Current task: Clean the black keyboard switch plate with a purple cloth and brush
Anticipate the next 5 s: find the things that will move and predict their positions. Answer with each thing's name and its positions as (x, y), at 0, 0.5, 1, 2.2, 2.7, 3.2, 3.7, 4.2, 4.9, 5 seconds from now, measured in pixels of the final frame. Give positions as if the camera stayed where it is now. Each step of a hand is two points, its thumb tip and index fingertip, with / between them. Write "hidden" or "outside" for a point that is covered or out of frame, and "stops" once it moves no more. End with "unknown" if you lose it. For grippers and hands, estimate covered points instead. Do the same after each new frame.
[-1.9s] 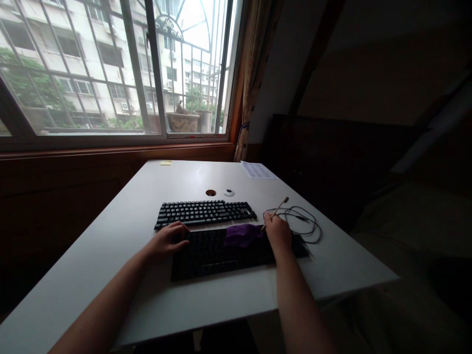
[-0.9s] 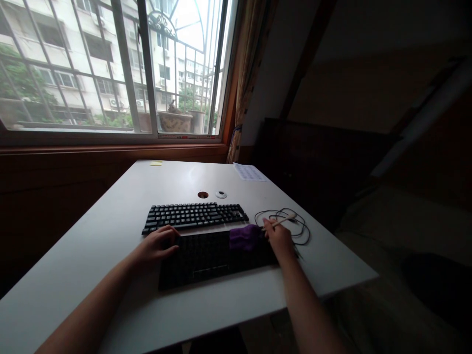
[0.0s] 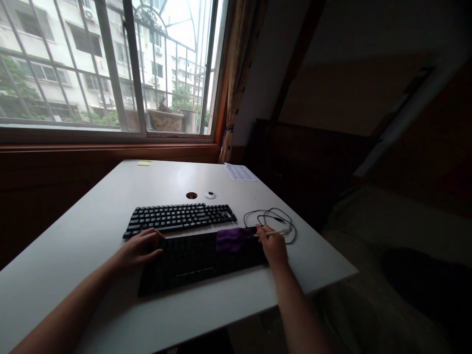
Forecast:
purple cloth: (233, 239) (237, 241) (237, 242) (237, 243) (238, 243) (235, 242) (234, 243) (234, 243) (238, 247) (239, 247)
thin light-colored brush: (273, 233) (282, 239) (277, 244) (279, 249) (284, 254) (272, 245) (261, 242) (260, 240) (274, 255) (276, 252)
left hand: (162, 249)/(153, 252) (162, 250)/(154, 251) (162, 250)/(163, 243) (165, 270)/(175, 248) (166, 271)/(176, 245) stops
right hand: (257, 226)/(257, 238) (267, 233)/(263, 242) (262, 239)/(262, 254) (258, 242)/(262, 260) (259, 245)/(261, 258) (254, 244)/(259, 259) (246, 254)/(254, 261) (246, 243)/(251, 257) (257, 252)/(263, 269) (260, 252)/(267, 268)

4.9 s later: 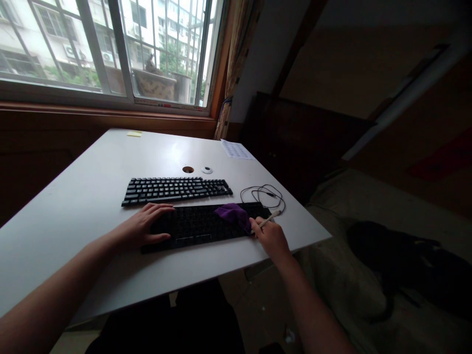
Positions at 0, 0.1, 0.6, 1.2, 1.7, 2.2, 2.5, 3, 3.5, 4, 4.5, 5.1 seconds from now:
thin light-colored brush: (266, 221) (268, 219) (235, 226) (243, 221) (225, 218) (225, 223) (228, 222) (227, 221) (228, 220) (228, 222) (223, 218) (220, 213)
right hand: (251, 219)/(256, 233) (254, 219)/(259, 232) (217, 224)/(224, 240) (225, 222)/(230, 238) (212, 219)/(216, 236) (212, 220)/(217, 234) (214, 220)/(219, 234) (213, 219)/(219, 235) (213, 218)/(219, 234) (209, 222)/(214, 234) (207, 215)/(213, 230) (207, 214)/(214, 229)

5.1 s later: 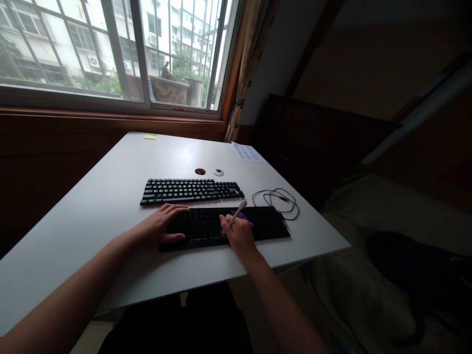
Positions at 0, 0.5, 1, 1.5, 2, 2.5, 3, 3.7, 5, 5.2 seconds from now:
right hand: (221, 217)/(228, 232) (221, 215)/(226, 230) (217, 214)/(222, 228) (212, 219)/(218, 231) (214, 218)/(222, 231) (214, 217)/(221, 230) (214, 218)/(220, 232) (214, 219)/(219, 232) (212, 222)/(218, 231) (208, 220)/(217, 230)

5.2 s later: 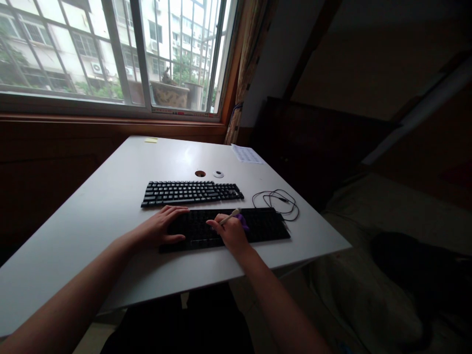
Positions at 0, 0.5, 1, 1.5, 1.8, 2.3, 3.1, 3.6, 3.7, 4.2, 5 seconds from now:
purple cloth: (242, 221) (239, 221) (239, 221) (239, 221) (238, 221) (237, 220) (237, 221) (233, 221) stops
thin light-colored brush: (228, 218) (222, 206) (223, 209) (224, 216) (224, 217) (221, 219) (221, 221) (215, 220) (216, 218) (218, 221) (218, 221)
right hand: (208, 222)/(216, 231) (207, 210)/(213, 225) (209, 212)/(215, 226) (209, 214)/(215, 228) (207, 217)/(215, 231) (206, 220)/(213, 234) (202, 223)/(209, 233) (198, 223)/(207, 236) (199, 222)/(207, 235) (199, 223)/(207, 236) (197, 223)/(203, 234)

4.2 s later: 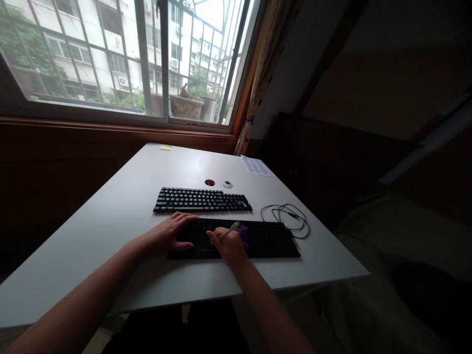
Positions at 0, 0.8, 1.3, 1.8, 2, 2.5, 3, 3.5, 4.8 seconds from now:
purple cloth: (243, 234) (241, 233) (239, 233) (238, 233) (238, 233) (238, 233) (235, 234) (233, 233) (208, 237)
thin light-colored brush: (227, 232) (227, 232) (222, 229) (223, 231) (223, 230) (222, 229) (216, 228) (210, 225) (231, 220)
right hand: (209, 232)/(215, 246) (206, 232)/(211, 243) (203, 231)/(210, 245) (203, 233)/(210, 246) (204, 233)/(210, 247) (203, 234)/(209, 247) (197, 230)/(204, 243) (195, 226)/(203, 239) (212, 219)/(212, 236)

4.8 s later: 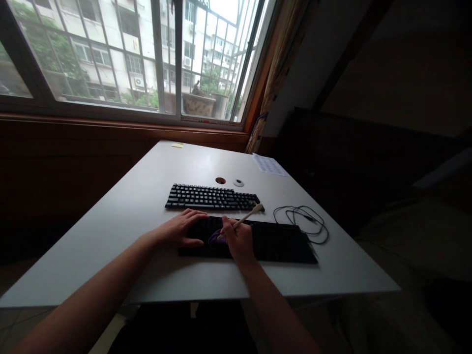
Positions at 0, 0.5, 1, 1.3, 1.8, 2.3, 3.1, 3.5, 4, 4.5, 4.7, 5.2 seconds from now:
purple cloth: (219, 236) (244, 233) (243, 232) (236, 230) (212, 238) (219, 234) (230, 228) (225, 229) stops
thin light-colored brush: (243, 220) (226, 228) (226, 227) (218, 226) (231, 223) (219, 220) (230, 241) (230, 255) (228, 259) (230, 255) (229, 255) (229, 246)
left hand: (202, 244)/(211, 217) (200, 236)/(210, 217) (197, 228)/(208, 216) (197, 228)/(207, 216) (196, 227)/(206, 214) (198, 228)/(206, 214) (196, 228)/(203, 214) (194, 222)/(198, 214) (188, 239)/(191, 220) (189, 244)/(192, 223) (190, 248)/(193, 222) (192, 255)/(191, 220)
right hand: (224, 218)/(223, 235) (207, 228)/(213, 241) (203, 232)/(210, 241) (192, 240)/(195, 241) (208, 235)/(213, 239) (197, 235)/(200, 238) (203, 238)/(209, 245) (206, 241)/(209, 250) (209, 243)/(207, 250) (211, 239)/(209, 249) (211, 239)/(209, 247) (211, 242)/(218, 246)

